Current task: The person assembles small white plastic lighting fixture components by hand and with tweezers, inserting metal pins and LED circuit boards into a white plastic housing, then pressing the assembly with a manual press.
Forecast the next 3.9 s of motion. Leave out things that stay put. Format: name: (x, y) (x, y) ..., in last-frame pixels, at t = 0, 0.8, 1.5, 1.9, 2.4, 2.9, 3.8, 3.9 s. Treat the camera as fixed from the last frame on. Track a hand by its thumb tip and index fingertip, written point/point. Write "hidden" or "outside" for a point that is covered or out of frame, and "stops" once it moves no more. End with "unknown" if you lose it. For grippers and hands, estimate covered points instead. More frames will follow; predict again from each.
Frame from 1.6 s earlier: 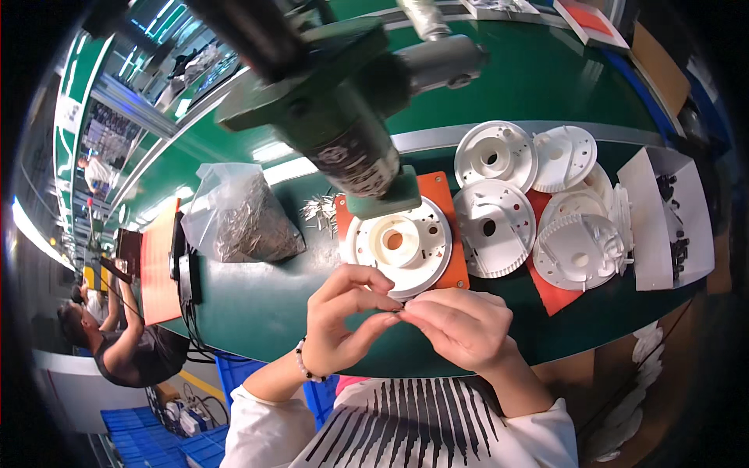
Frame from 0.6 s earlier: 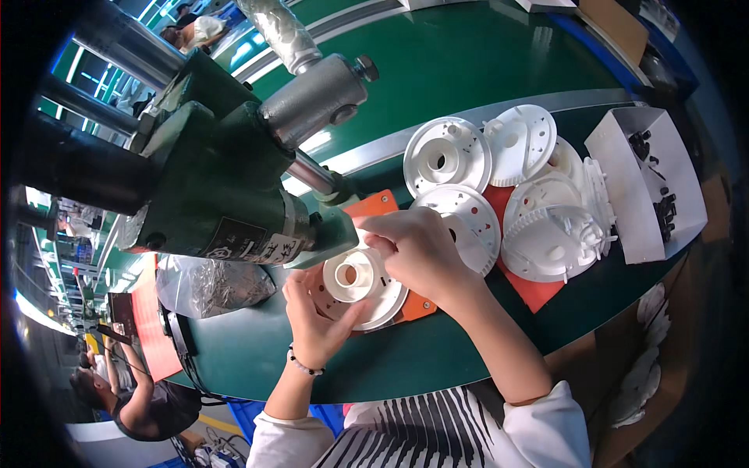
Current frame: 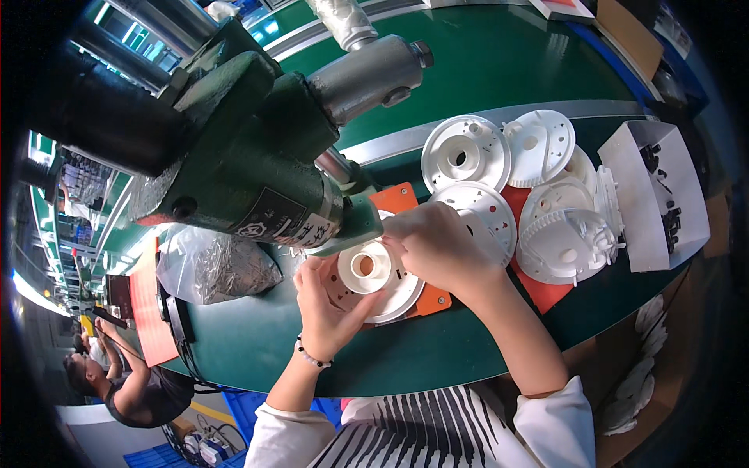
white round plastic housing: (369, 271) (357, 267) (363, 260) (371, 263) (385, 258) (394, 257) (371, 263) (375, 263)
small black plastic part: hidden hidden hidden (675, 209) (461, 246) (443, 241) (417, 234) (424, 234)
left hand: (377, 293)/(332, 251) (354, 289)/(308, 241) (363, 282)/(317, 237) (368, 285)/(321, 238) (393, 280)/(343, 231) (412, 270)/(365, 223) (396, 279)/(340, 228) (393, 282)/(338, 232)
right hand: (391, 242)/(380, 232) (696, 177)/(693, 163) (650, 228)/(647, 210) (671, 220)/(673, 205) (474, 253)/(467, 236) (450, 233)/(450, 215) (427, 235)/(420, 216) (434, 237)/(428, 218)

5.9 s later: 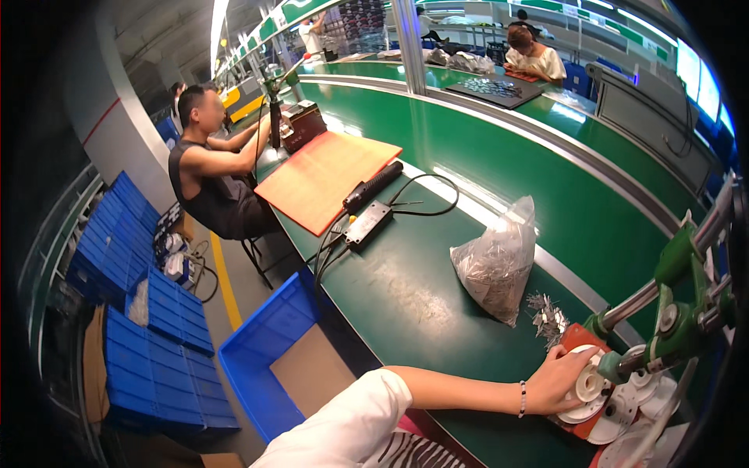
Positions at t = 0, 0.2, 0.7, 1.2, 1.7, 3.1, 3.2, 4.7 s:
white round plastic housing: (583, 384) (577, 386) (582, 382) (590, 394) (575, 380) (324, 208) (327, 206) (308, 198)
small black plastic part: hidden hidden hidden hidden (597, 385) (333, 193) (335, 190) (311, 186)
left hand: (580, 393)/(595, 343) (578, 397)/(592, 347) (584, 391)/(595, 341) (575, 392)/(583, 346) (564, 397)/(584, 339) (331, 215)/(300, 199) (332, 211)/(301, 196) (389, 312)/(381, 324)

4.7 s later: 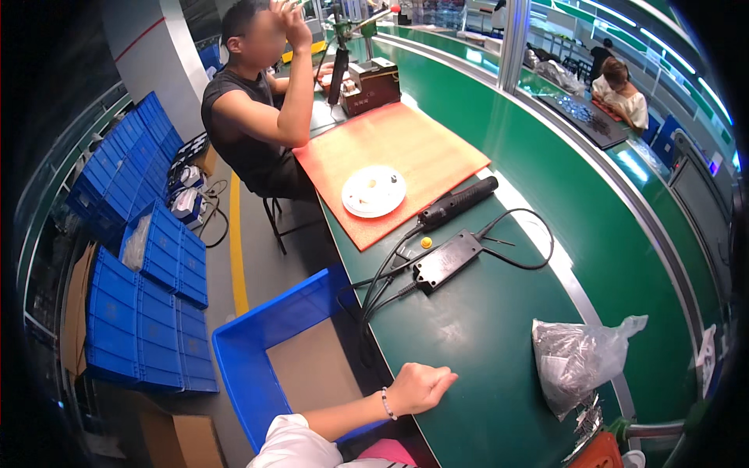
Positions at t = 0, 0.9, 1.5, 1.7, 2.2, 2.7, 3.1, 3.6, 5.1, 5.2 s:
left hand: (453, 378)/(437, 387) (428, 328)/(426, 326) (447, 353)/(452, 348) outside outside outside unknown

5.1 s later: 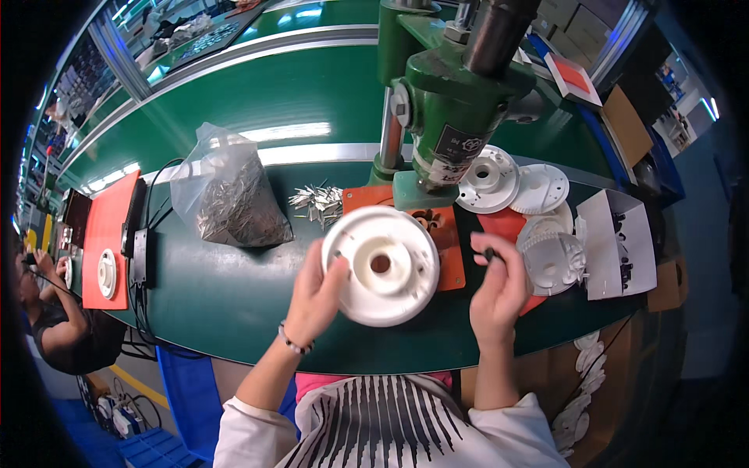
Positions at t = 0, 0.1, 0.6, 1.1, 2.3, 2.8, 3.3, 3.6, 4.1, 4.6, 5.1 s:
white round plastic housing: (380, 266) (384, 259) (400, 248) (405, 245) (401, 246) (427, 235) (403, 242) stops
small black plastic part: (490, 254) (465, 298) (434, 292) (455, 287) hidden hidden (473, 278) (473, 282) (461, 295) (470, 285) (469, 249)
left hand: (344, 260)/(344, 241) (349, 244)/(345, 221) (369, 260)/(359, 207) (407, 268)/(399, 215) (392, 267)/(385, 228) (431, 245)/(408, 195) (405, 267)/(388, 206) (411, 264)/(386, 206) (402, 262)/(399, 192) (405, 269)/(406, 210) (414, 261)/(405, 218)
right hand: (488, 258)/(484, 242) (470, 293)/(465, 284) (432, 294)/(432, 284) (450, 292)/(451, 284) (438, 298)/(441, 274) (462, 276)/(461, 250) (485, 276)/(475, 277) (479, 284)/(473, 284) (472, 291)/(465, 293) (475, 289)/(476, 278) (477, 254)/(474, 238)

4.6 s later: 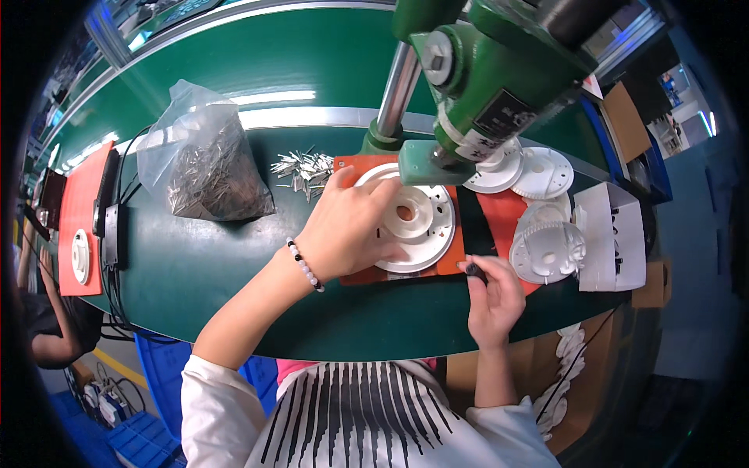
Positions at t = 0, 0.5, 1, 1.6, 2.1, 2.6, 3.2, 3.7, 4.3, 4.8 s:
white round plastic housing: (405, 218) (401, 219) (405, 219) (413, 215) (422, 218) (407, 217) stops
small black plastic part: (474, 270) (475, 231) (446, 203) hidden hidden (446, 204) stops
left hand: (398, 248)/(404, 183) (409, 240)/(401, 191) (417, 250)/(403, 182) (428, 236)/(402, 151) (436, 235)/(417, 148) (416, 245)/(395, 144) (422, 240)/(394, 144) (347, 177)/(345, 161) (273, 186)/(271, 183) (388, 339)/(387, 337)
right hand: (474, 273)/(476, 262) (477, 235)/(476, 218) (456, 208)/(460, 194) (467, 201)/(474, 189) (463, 208)/(462, 195) (459, 209)/(448, 191) (442, 217)/(440, 203) (520, 258)/(536, 238) (503, 299)/(506, 295) (399, 328)/(399, 321)

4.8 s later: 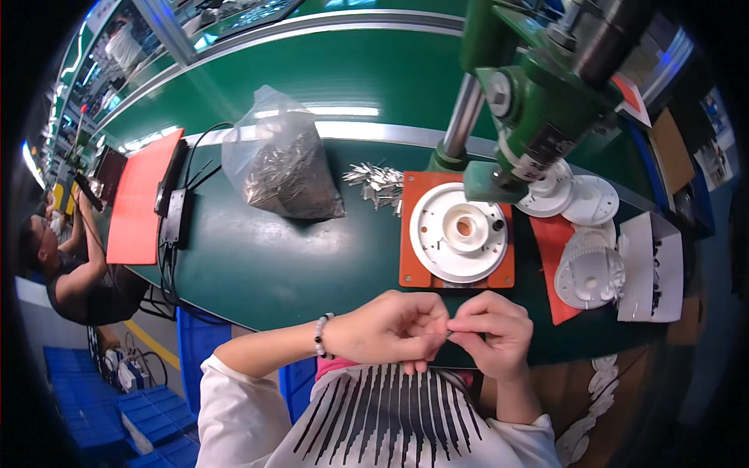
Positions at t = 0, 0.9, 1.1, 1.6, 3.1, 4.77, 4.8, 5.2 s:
thin metal pin: (449, 331) (495, 330) (500, 331) hidden (469, 203) hidden hidden hidden
thin metal pin: hidden hidden hidden hidden (331, 263) (386, 263) (387, 266) (426, 324)
left hand: (437, 338)/(436, 337) (344, 161)/(346, 161) (344, 168)/(343, 164) (357, 207)/(353, 202) (309, 275)/(329, 259) (367, 268)/(379, 258) (371, 271)/(385, 260) (407, 331)/(429, 317)
right hand: (448, 331)/(449, 323) (496, 327)/(500, 327) (504, 325)/(507, 324) unknown

